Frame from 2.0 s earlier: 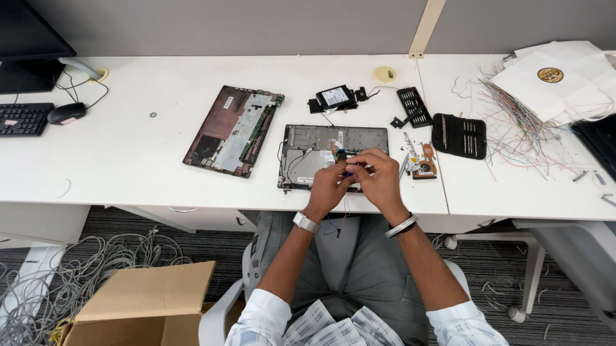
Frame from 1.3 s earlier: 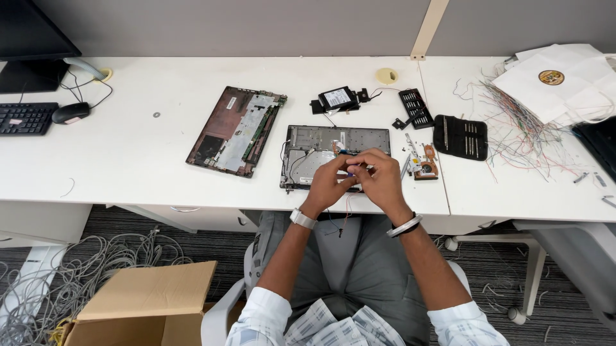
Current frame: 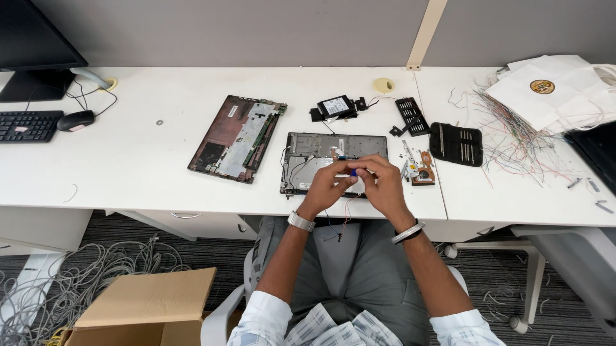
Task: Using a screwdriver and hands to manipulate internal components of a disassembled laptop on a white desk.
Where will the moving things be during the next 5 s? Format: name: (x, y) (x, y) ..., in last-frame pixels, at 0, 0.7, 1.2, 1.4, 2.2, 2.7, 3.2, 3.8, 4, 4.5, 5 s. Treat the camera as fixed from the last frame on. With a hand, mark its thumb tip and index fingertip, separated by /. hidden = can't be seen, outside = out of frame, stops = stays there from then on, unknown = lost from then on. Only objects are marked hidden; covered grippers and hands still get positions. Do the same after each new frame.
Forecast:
blue-handled precision screwdriver: (352, 175) (352, 174) (353, 173) (354, 173) (352, 172) (353, 172) (355, 171) (405, 166) (433, 169) (438, 175) (442, 176)
left hand: (357, 179)/(358, 166) (352, 178)/(354, 173) (354, 180)/(356, 170) (353, 180)/(353, 174) (352, 183)/(353, 175) (346, 189)/(342, 174) (333, 184)/(334, 179) (373, 187)/(373, 179) (399, 188)/(398, 182) (415, 192)/(412, 190) (411, 192)/(410, 190)
right hand: (357, 170)/(352, 163) (357, 168)/(348, 163) (356, 168)/(354, 158) (352, 171)/(353, 151) (351, 174)/(348, 159) (348, 175)/(350, 166) (349, 172)/(352, 164) (399, 165)/(403, 159) (427, 167)/(431, 160) (432, 173)/(438, 171) (437, 172)/(442, 167)

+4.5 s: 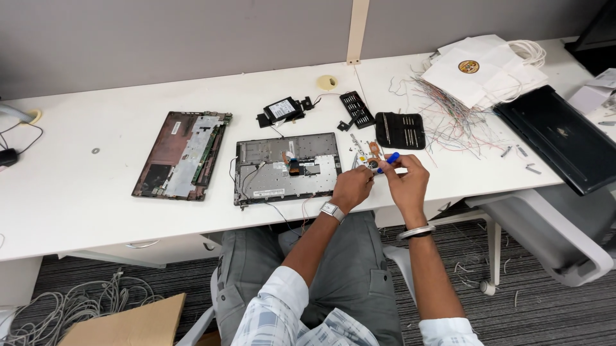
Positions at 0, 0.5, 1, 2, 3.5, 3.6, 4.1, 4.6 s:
blue-handled precision screwdriver: (387, 163) (391, 163) (397, 161) (293, 172) stops
left hand: (372, 181)/(369, 179) (369, 182)/(368, 180) (339, 169)/(338, 166) (269, 196)/(269, 190) stops
right hand: (382, 162)/(387, 159) (385, 160)/(390, 155) (390, 160)/(395, 155) (289, 171)/(292, 158) stops

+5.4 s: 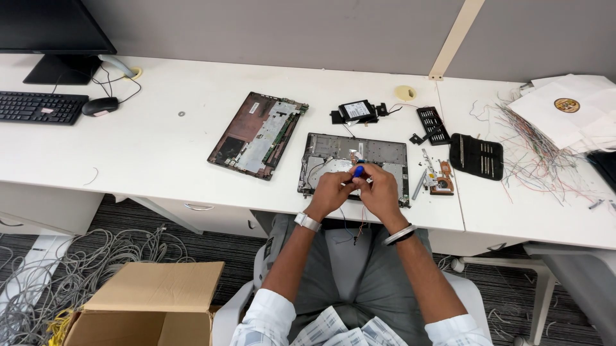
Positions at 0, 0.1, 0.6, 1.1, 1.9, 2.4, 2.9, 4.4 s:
left hand: (356, 184)/(354, 182) (357, 184)/(356, 181) (360, 179)/(362, 172) (364, 181)/(353, 170) (363, 181)/(362, 172) (363, 184)/(360, 168) (361, 185)/(350, 176) (353, 184)/(353, 177)

